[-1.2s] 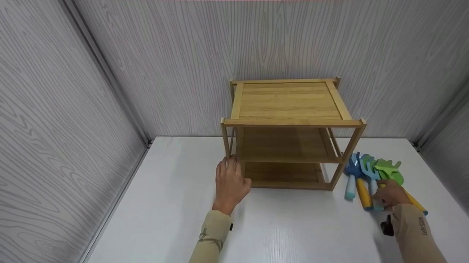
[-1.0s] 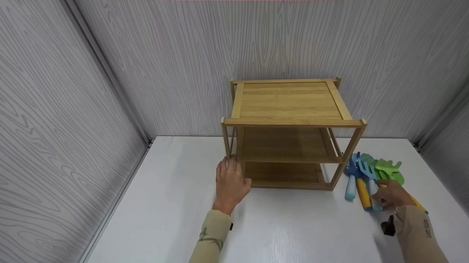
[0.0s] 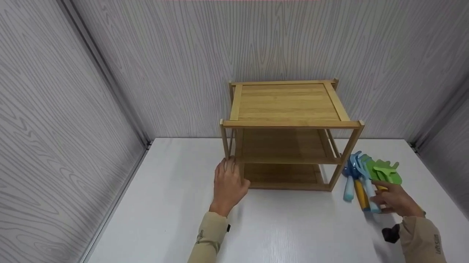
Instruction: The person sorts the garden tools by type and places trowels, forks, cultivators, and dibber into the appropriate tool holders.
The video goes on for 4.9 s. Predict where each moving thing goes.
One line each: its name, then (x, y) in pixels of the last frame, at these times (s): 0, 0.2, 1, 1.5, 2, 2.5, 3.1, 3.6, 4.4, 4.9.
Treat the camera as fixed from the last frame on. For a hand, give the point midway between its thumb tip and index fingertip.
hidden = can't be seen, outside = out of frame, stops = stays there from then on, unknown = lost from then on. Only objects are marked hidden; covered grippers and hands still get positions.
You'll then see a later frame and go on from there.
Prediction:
light blue hand rake: (367, 180) (367, 180) (365, 178) (365, 177) (366, 175) (367, 173) (367, 174) (367, 174) (361, 167) (350, 166)
right hand: (369, 186) (369, 186) (365, 184) (364, 184) (365, 184) (364, 181) (363, 182) (363, 181) (359, 175) (351, 176)

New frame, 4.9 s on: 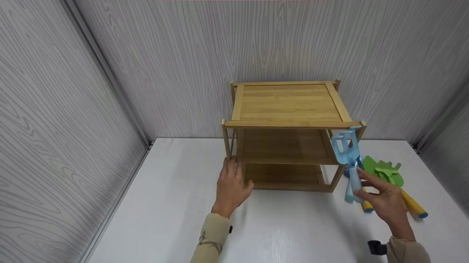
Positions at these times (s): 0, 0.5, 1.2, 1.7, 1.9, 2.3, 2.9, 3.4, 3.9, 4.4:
light blue hand rake: (352, 167) (342, 165) (325, 160) (317, 156) (314, 153) (303, 153) (294, 148) (286, 143) (276, 138) hidden
right hand: (353, 177) (344, 176) (330, 170) (322, 167) (320, 164) (313, 163) (302, 159) (294, 155) (282, 154) unknown

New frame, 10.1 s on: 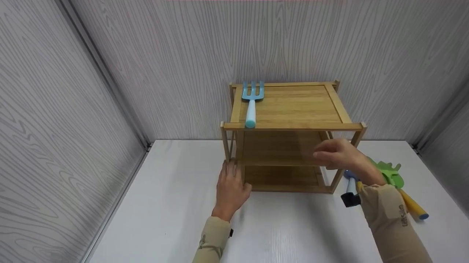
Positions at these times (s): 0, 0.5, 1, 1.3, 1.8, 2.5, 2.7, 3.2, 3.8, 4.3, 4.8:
right hand: (310, 149) (319, 158) (330, 164) (337, 166) (347, 171) (359, 176) (361, 177) (365, 179) (359, 185) stops

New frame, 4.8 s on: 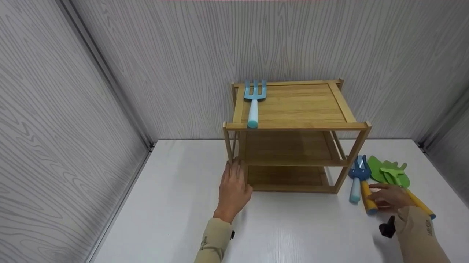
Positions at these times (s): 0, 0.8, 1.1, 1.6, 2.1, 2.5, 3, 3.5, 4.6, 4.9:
dark blue cultivator with yellow handle: (363, 181) (364, 180) (366, 181) (367, 180) (365, 181) (366, 181) (367, 182) (370, 181) (376, 177) (375, 176)

